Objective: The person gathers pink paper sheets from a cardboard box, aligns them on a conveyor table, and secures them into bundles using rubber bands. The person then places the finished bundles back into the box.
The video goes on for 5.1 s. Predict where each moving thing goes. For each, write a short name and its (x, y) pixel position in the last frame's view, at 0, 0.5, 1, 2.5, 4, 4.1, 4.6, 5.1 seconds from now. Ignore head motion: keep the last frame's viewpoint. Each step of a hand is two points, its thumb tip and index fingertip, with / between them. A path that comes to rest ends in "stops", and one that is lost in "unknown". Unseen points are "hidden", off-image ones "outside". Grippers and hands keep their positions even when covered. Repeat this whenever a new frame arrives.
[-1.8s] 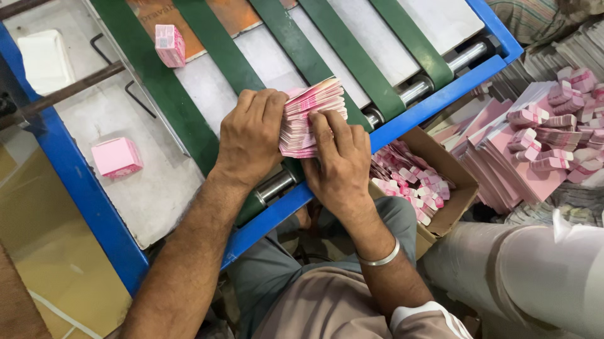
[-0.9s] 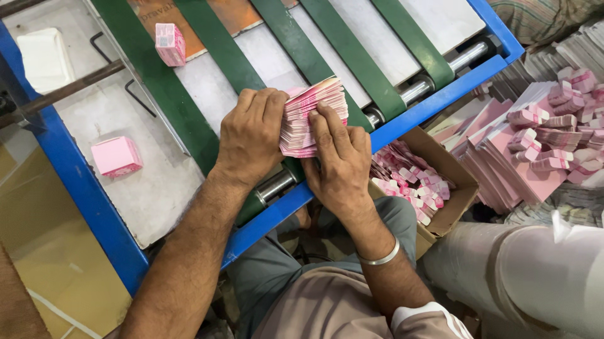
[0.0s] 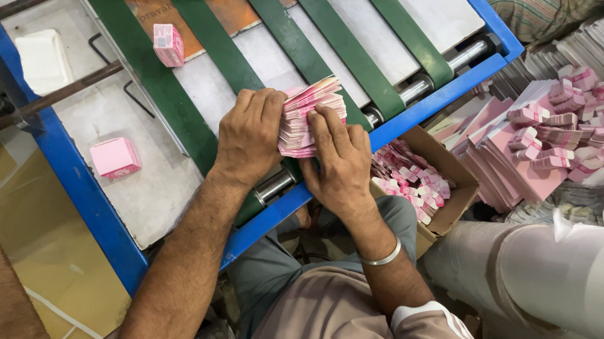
left hand: (296, 119)/(282, 96) (293, 120)/(281, 96) (287, 118)/(282, 97) (285, 130)/(286, 99) (343, 190)/(340, 188) (340, 190)/(337, 189) (341, 194)/(338, 193) (342, 194)/(338, 194)
right hand: (304, 151)/(312, 110) (306, 150)/(316, 101) (310, 150)/(313, 102) (310, 147)/(316, 100) (476, 173)/(488, 162) (443, 162)/(452, 152) (415, 158)/(410, 141) (412, 155)/(412, 144)

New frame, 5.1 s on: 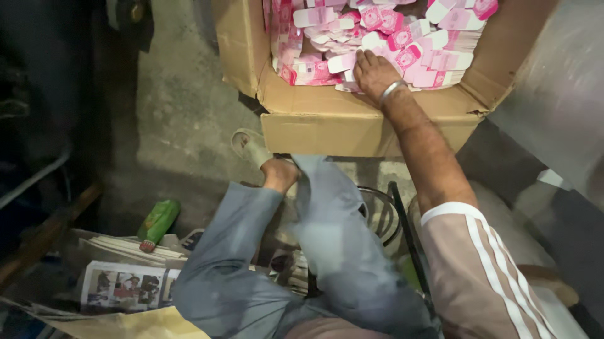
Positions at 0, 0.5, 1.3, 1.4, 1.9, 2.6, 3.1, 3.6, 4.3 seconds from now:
single pink paper carton blank: (360, 62) (446, 151) hidden hidden hidden outside hidden hidden hidden
left hand: (291, 170)/(288, 171) (259, 210)/(250, 191) outside outside outside outside unknown
right hand: (360, 76)/(352, 55) (453, 167)/(462, 152) unknown

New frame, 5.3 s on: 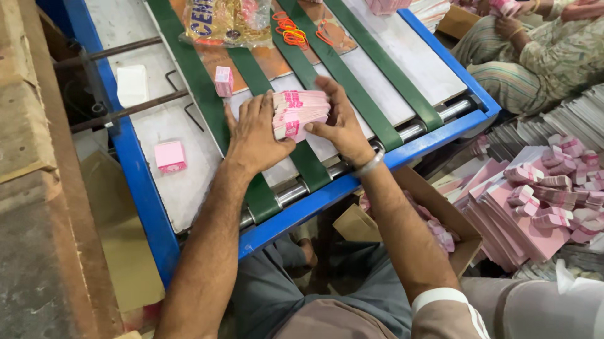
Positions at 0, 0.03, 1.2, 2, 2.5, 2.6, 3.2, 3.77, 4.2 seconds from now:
left hand: (292, 143)/(266, 91) (292, 143)/(266, 92) (295, 145)/(264, 87) (288, 137)/(267, 90) (290, 134)/(272, 98) (292, 133)/(273, 99) (305, 149)/(288, 71) (310, 149)/(291, 94) (307, 140)/(292, 103)
right hand: (306, 128)/(316, 80) (306, 128)/(317, 79) (316, 108)/(320, 83) (300, 121)/(313, 92) (296, 131)/(313, 86) (294, 134)/(308, 73) (300, 131)/(302, 93) (305, 133)/(300, 94) (342, 92)/(335, 76)

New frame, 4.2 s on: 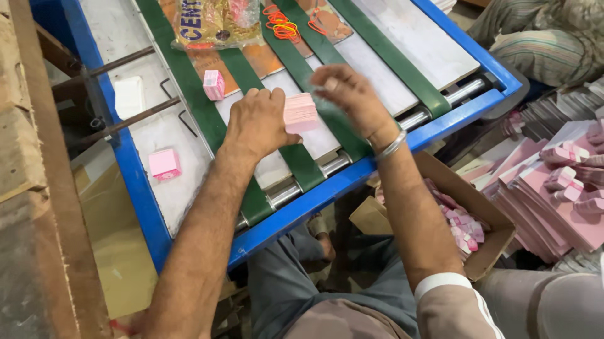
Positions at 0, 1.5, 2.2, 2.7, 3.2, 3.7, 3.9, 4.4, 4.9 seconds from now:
stack of pink paper carton blanks: (295, 112) (243, 96) (311, 226) (319, 240) (315, 223) (294, 213) (283, 215) (297, 231) (292, 221)
orange rubber band: hidden (318, 3) (339, 194) (355, 253) (316, 295) (353, 252) (337, 297) (355, 265) (323, 268)
left hand: (297, 141)/(278, 106) (245, 98)/(241, 73) (291, 240)/(304, 183) (325, 248)/(319, 216) (323, 226)/(310, 194) (256, 213)/(283, 172) (246, 212)/(272, 173) (266, 231)/(288, 188) (249, 216)/(279, 187)
right hand: (326, 90)/(318, 75) (334, 3)/(337, 14) (345, 196)/(342, 197) (376, 282)/(358, 258) outside/(290, 324) (350, 279)/(352, 269) (343, 328)/(343, 327) (384, 272)/(377, 269) (327, 286)/(331, 273)

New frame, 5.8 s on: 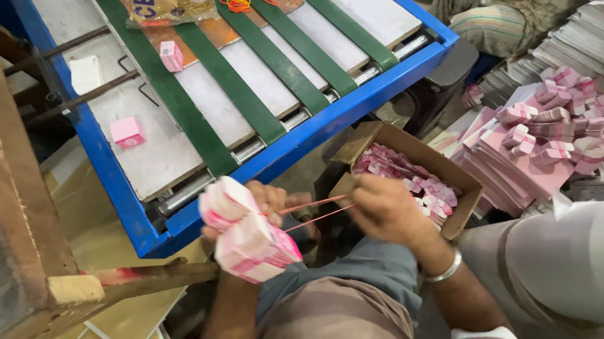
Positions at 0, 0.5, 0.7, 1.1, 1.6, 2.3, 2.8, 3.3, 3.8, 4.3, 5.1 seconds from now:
stack of pink paper carton blanks: (247, 231) (264, 227) (279, 231) (306, 201) (280, 146) (278, 98) (261, 99) (262, 99) (234, 99) (236, 110) (246, 114)
orange rubber band: (314, 210) (322, 217) (324, 233) (345, 162) (331, 125) (281, 142) (296, 136) (287, 135) (277, 135) (288, 137) (282, 152)
left hand: (201, 235)/(259, 210) (227, 234)/(282, 214) (246, 232)/(299, 216) (275, 209)/(322, 181) (284, 142)/(284, 119) (278, 88)/(269, 75) (236, 83)/(248, 73) (229, 91)/(252, 77) (217, 97)/(222, 76) (218, 112)/(224, 86) (212, 110)/(229, 86)
right hand: (345, 212)/(360, 209) (381, 229)/(368, 226) (384, 244)/(339, 225) (353, 137)/(348, 132) (362, 103)/(363, 108) (276, 206)/(263, 169) (283, 174)/(280, 145) (287, 157)/(275, 130) (285, 160)/(276, 138) (306, 131)/(298, 131) (288, 157)/(294, 149)

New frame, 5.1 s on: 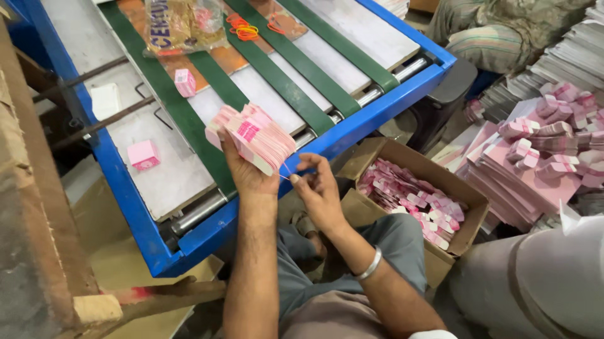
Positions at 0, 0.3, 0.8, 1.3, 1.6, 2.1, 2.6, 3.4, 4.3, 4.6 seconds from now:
stack of pink paper carton blanks: (251, 137) (255, 137) (267, 157) (276, 185) (286, 197) (297, 209) (302, 213) (301, 207) (305, 190) (306, 188)
orange rubber band: (286, 173) (271, 189) (320, 176) (328, 168) (316, 168) (319, 177) (330, 196) (314, 210) hidden hidden
left hand: (219, 134)/(236, 111) (220, 133)/(238, 108) (227, 145)/(265, 121) (240, 180)/(281, 154) (261, 196)/(296, 165) (278, 219)/(306, 178) (301, 230)/(305, 192) (315, 222)/(298, 181) (319, 195)/(292, 172) (318, 188)/(291, 170)
right hand: (292, 179)/(298, 170) (289, 215)/(290, 209) (332, 181)/(330, 181) (362, 158)/(351, 162) (364, 162)/(312, 157) (327, 170)/(330, 167) (380, 203)/(351, 197) (335, 253)/(317, 213) (320, 230)/(318, 204) (315, 232)/(316, 203)

